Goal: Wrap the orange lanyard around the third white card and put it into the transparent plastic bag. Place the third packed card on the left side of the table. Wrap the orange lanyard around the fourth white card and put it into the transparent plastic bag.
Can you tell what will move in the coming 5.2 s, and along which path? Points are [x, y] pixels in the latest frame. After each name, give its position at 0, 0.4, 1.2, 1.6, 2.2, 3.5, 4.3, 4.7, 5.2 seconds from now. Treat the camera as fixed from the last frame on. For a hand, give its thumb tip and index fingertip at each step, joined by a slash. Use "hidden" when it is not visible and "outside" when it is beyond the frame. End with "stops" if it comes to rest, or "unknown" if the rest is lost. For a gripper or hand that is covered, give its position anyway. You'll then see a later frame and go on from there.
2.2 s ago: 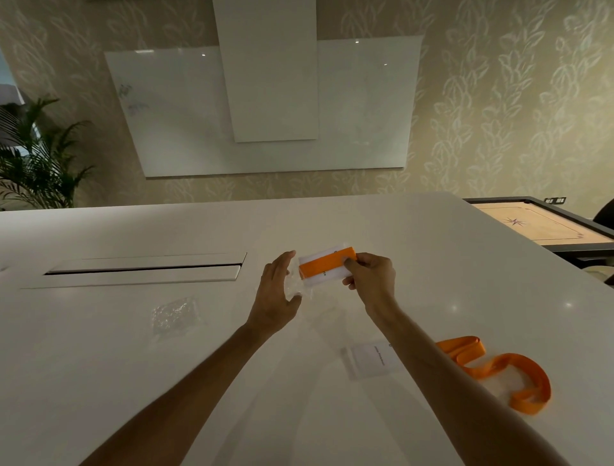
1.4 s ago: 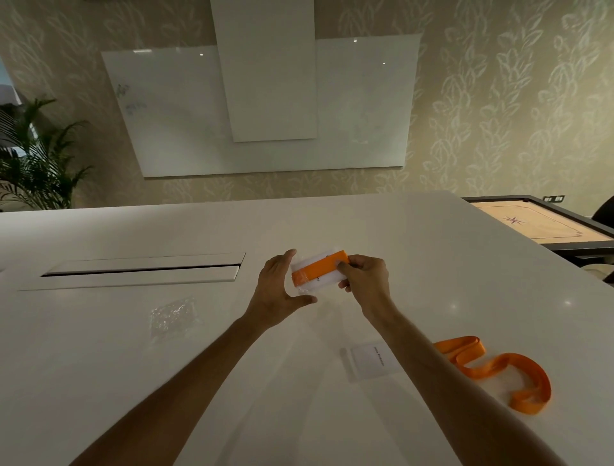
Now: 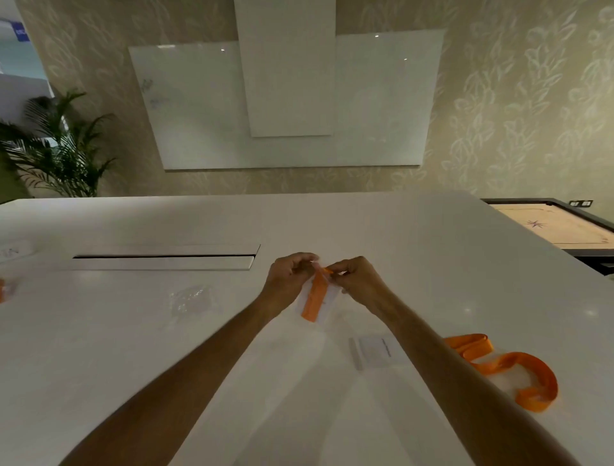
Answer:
white card wrapped in orange lanyard: [317, 296] [282, 288] [120, 293] [23, 321] outside [23, 309] stops
transparent plastic bag: [317, 294] [282, 287] [123, 292] [27, 320] outside [25, 309] stops
left hand: [310, 268]/[318, 263] [266, 270]/[272, 265] [79, 276]/[85, 269] outside outside outside [48, 299]/[55, 289] [148, 293]/[156, 284] [279, 307]/[285, 299]
right hand: [323, 274]/[319, 276] [292, 284]/[292, 283] [125, 277]/[133, 253] [28, 332]/[42, 336] outside [25, 292]/[38, 301] [127, 274]/[132, 277] [218, 279]/[220, 281] [343, 306]/[336, 306]

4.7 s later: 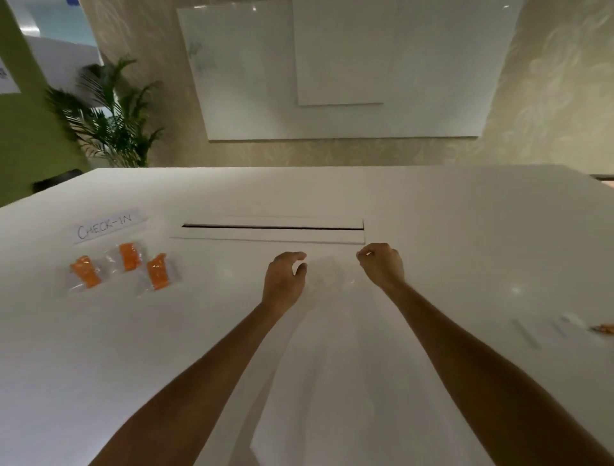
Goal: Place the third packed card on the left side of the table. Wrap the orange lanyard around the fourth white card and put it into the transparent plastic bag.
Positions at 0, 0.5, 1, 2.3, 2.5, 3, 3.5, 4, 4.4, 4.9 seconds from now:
white card: [555, 330] [565, 331] [576, 333] [528, 263] [520, 254] [489, 239] [486, 242] [491, 240] [491, 226] [498, 207]
orange lanyard: [604, 329] [604, 329] [604, 329] outside outside [569, 320] [557, 311] [550, 307] [504, 309] [460, 281]
left hand: [302, 264]/[305, 255] [441, 284]/[443, 276] [584, 352]/[543, 312] [536, 271]/[508, 258] [510, 259]/[505, 259] [474, 251]/[480, 245] [472, 253]/[475, 248] [473, 253]/[475, 249] [469, 236]/[471, 233] [472, 213]/[470, 209]
right hand: [361, 253]/[359, 255] [512, 286]/[498, 285] [602, 313]/[583, 311] [541, 273]/[529, 262] [538, 265]/[526, 262] [515, 248]/[509, 252] [499, 262]/[496, 267] [502, 277]/[488, 277] [506, 276]/[498, 291] [526, 253]/[523, 273]

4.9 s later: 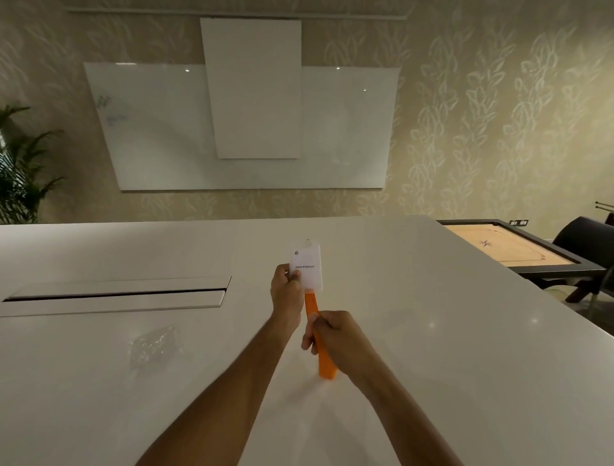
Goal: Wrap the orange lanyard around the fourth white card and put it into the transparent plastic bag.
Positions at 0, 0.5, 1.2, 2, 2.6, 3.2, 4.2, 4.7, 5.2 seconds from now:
white card: [306, 268] [306, 272] [341, 297] [355, 290] [325, 248] [304, 246] [309, 296] [318, 316] [310, 319]
orange lanyard: [319, 336] [329, 269] [347, 257] [357, 279] [327, 259] [309, 271] [311, 297] [317, 315] [310, 320]
left hand: [296, 273]/[295, 268] [302, 272]/[306, 269] [330, 294]/[332, 294] [343, 292]/[346, 286] [316, 258]/[318, 249] [297, 255]/[296, 248] [295, 303]/[304, 300] [304, 319]/[308, 321] [298, 323]/[302, 323]
right hand: [314, 316]/[303, 340] [322, 246]/[305, 259] [346, 210]/[343, 227] [371, 262]/[361, 263] [330, 309]/[324, 317] [319, 334]/[308, 340] [321, 300]/[308, 285] [333, 284]/[325, 279] [322, 309]/[318, 293]

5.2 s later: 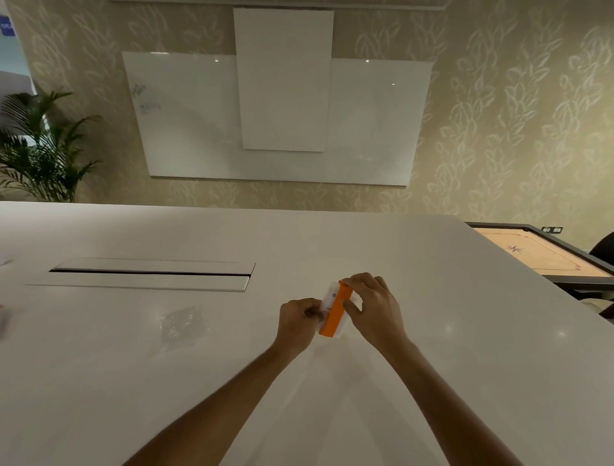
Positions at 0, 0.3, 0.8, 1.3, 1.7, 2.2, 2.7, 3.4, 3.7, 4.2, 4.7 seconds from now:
white card: [335, 309] [329, 313] [322, 317] [318, 315] [318, 316] [322, 318] [323, 305] [323, 282] [320, 286] stops
orange lanyard: [336, 309] [330, 313] [322, 316] [318, 315] [318, 316] [322, 318] [323, 305] [323, 283] [320, 287] stops
transparent plastic bag: [182, 326] [182, 326] [187, 328] [192, 330] [203, 334] [220, 325] [251, 312] [285, 300] [291, 298] [292, 293] [294, 291]
left hand: [322, 312]/[326, 312] [316, 314]/[318, 311] [217, 302]/[225, 288] [161, 342]/[206, 308] [176, 340]/[219, 315] [210, 341]/[221, 303] [248, 325]/[247, 288] [283, 315]/[277, 274] [290, 314]/[282, 274] [303, 321]/[286, 272] [303, 318]/[286, 269]
right hand: [348, 300]/[344, 284] [344, 303]/[338, 293] [337, 306]/[332, 300] [334, 308]/[328, 301] [333, 309]/[328, 302] [338, 311]/[334, 305] [340, 303]/[337, 295] [344, 283]/[346, 279] [340, 288]/[343, 284] stops

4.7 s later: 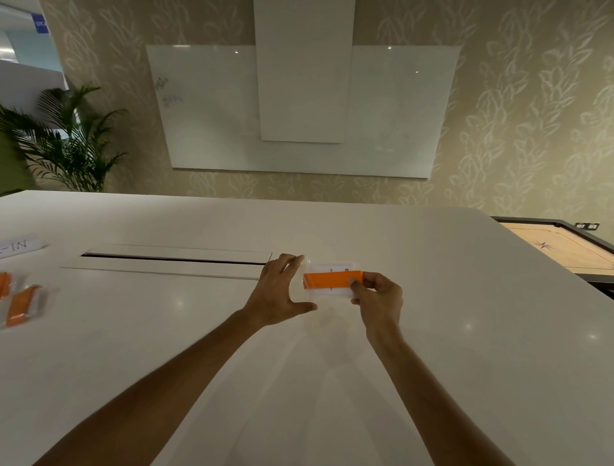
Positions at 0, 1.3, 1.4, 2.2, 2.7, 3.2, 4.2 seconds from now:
white card: [332, 279] [326, 289] [326, 293] [271, 316] [196, 301] [91, 311] outside
orange lanyard: [332, 280] [328, 285] [328, 289] [271, 316] [196, 301] [91, 311] outside
transparent plastic bag: [309, 279] [326, 285] [326, 290] [271, 313] [198, 299] [92, 308] outside
left hand: [318, 306]/[301, 258] [345, 305]/[327, 260] [346, 311]/[327, 262] [253, 291]/[261, 286] [172, 275]/[177, 271] [58, 290]/[62, 285] outside
right hand: [353, 279]/[355, 276] [327, 287]/[329, 280] [326, 290]/[326, 283] [283, 290]/[276, 289] [199, 308]/[202, 294] [105, 314]/[116, 313] outside

